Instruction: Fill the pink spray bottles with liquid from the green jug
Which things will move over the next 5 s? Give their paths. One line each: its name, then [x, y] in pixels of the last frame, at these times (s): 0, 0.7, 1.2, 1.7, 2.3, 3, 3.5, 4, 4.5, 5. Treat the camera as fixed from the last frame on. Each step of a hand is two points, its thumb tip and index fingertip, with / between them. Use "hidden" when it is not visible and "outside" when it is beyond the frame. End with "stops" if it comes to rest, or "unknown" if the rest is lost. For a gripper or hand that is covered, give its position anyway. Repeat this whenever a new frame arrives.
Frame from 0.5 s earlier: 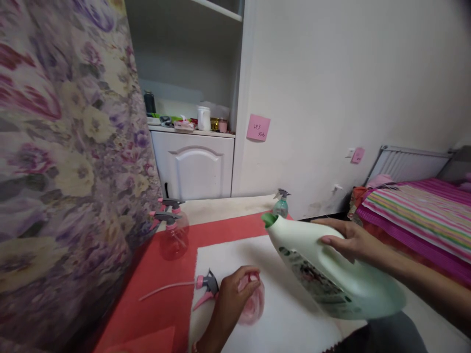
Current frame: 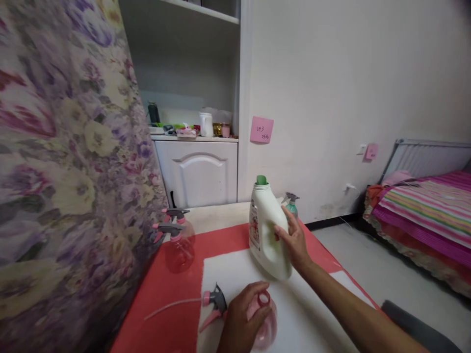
pale green detergent jug: [269, 233] [257, 236] stops
round pink spray bottle: [262, 320] [262, 319] [262, 319] [305, 326] [305, 324] [303, 322] [298, 321] [304, 323] [311, 325] [311, 325]
grey and pink spray head with tube: [217, 298] [217, 298] [221, 300] [219, 300] [218, 291] [264, 260] [287, 266] [302, 283] [304, 289] [305, 291]
left hand: [266, 308]/[269, 287] [259, 300]/[265, 288] [218, 296]/[223, 296] [214, 301]/[216, 303] [209, 293]/[212, 289] [291, 265]/[270, 254] [324, 267]/[298, 255] [328, 288]/[311, 278] [329, 299]/[313, 287] [327, 300]/[313, 291]
right hand: [277, 226]/[283, 208] [282, 281]/[278, 263] outside/[261, 290] outside/[304, 297] outside/[305, 296] outside/[304, 295] [302, 349]/[301, 294] unknown

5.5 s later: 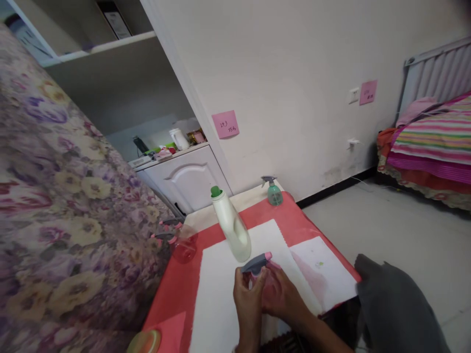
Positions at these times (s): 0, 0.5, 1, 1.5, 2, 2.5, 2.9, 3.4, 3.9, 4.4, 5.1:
round pink spray bottle: [270, 289] [271, 289] [264, 291] [261, 297] [261, 299] [261, 300] [261, 301] stops
left hand: [264, 270]/[256, 271] [264, 270]/[255, 271] [263, 279]/[252, 269] [243, 279]/[250, 267] [249, 263]/[255, 268] [252, 262]/[255, 273] stops
right hand: [262, 307]/[265, 268] [266, 299]/[269, 266] [262, 286]/[259, 268] [254, 279]/[255, 269] [256, 282]/[249, 271] [257, 280]/[248, 271] [256, 278]/[247, 270] [260, 279]/[254, 270] [257, 282]/[253, 273] [256, 280]/[253, 273] [253, 283]/[252, 267]

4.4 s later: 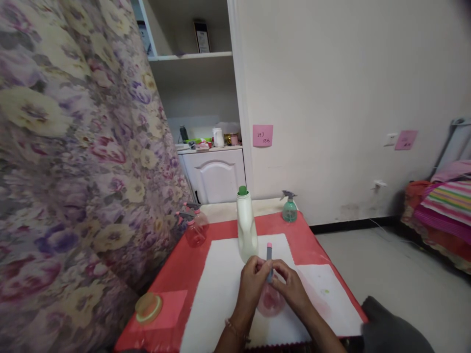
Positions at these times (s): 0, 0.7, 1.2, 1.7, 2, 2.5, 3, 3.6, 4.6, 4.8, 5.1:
left hand: [271, 261]/[266, 271] [270, 261]/[267, 271] [270, 262]/[268, 271] [270, 263]/[268, 271] [270, 262]/[268, 271] [270, 262]/[268, 271] [269, 260]/[269, 271] [270, 261]/[270, 271] [256, 268]/[264, 269] [258, 280]/[263, 277] [260, 294]/[262, 285]
right hand: [268, 277]/[266, 270] [265, 278]/[266, 265] [266, 277]/[266, 268] [266, 277]/[266, 270] [265, 278]/[267, 268] [267, 276]/[267, 267] [268, 278]/[265, 268] [266, 278]/[266, 267] [272, 306]/[277, 274] [274, 305]/[274, 273] [279, 302]/[273, 270]

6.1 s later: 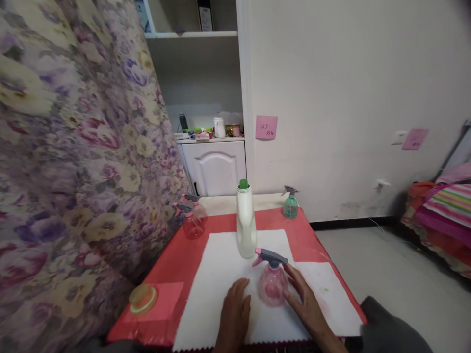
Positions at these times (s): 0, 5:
round pink spray bottle: [272, 286] [293, 218]
grey and pink spray head with tube: [271, 257] [294, 200]
tall pink spray bottle: [192, 226] [238, 281]
grey and pink spray head with tube: [184, 208] [226, 251]
left hand: [247, 296]/[249, 282] [240, 284]/[231, 267]
right hand: [283, 291]/[284, 265] [260, 325]/[265, 279]

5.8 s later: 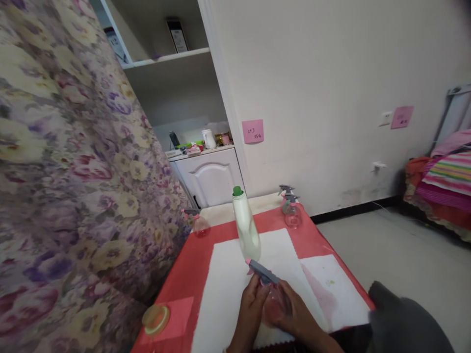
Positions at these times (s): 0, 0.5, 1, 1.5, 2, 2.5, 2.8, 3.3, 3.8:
tall pink spray bottle: [274, 304] [273, 305] [272, 306] [268, 309] [259, 317] [255, 318] [255, 326] [253, 325] [253, 321]
grey and pink spray head with tube: [263, 272] [260, 272] [260, 274] [251, 270] [235, 270] [229, 274] [228, 273] [223, 275] [220, 274]
left hand: [270, 284]/[271, 273] [269, 285]/[268, 276] [266, 288]/[264, 279] [258, 286]/[256, 278] [240, 286]/[247, 279] [234, 289]/[239, 281] [229, 292]/[233, 277] [225, 291]/[227, 281] [223, 290]/[224, 279]
right hand: [272, 318]/[272, 280] [272, 321]/[272, 281] [272, 321]/[274, 280] [270, 327]/[272, 282] [264, 342]/[258, 293] outside/[262, 295] outside/[257, 306] outside/[262, 301] [275, 340]/[262, 304]

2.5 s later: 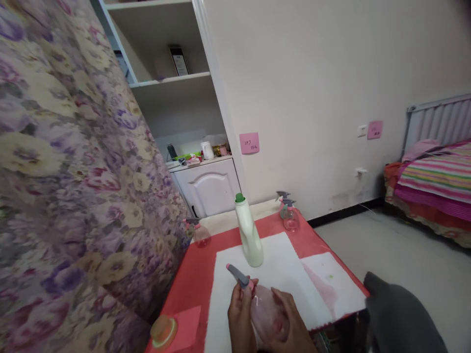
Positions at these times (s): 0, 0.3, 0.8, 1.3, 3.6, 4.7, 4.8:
tall pink spray bottle: [266, 314] [268, 318] [266, 319] [266, 315] [274, 301] [248, 285] [246, 284]
grey and pink spray head with tube: [238, 276] [238, 274] [233, 275] [230, 275] [225, 275] stops
left hand: [247, 285]/[249, 280] [243, 287]/[244, 276] [240, 285]/[240, 278] [238, 285]/[236, 277] [225, 280]/[225, 273] unknown
right hand: [269, 347]/[271, 292] [280, 339]/[268, 301] [278, 348]/[272, 298] [289, 326]/[272, 300] [294, 310]/[279, 292] [251, 249]/[255, 240] [245, 244]/[249, 237]

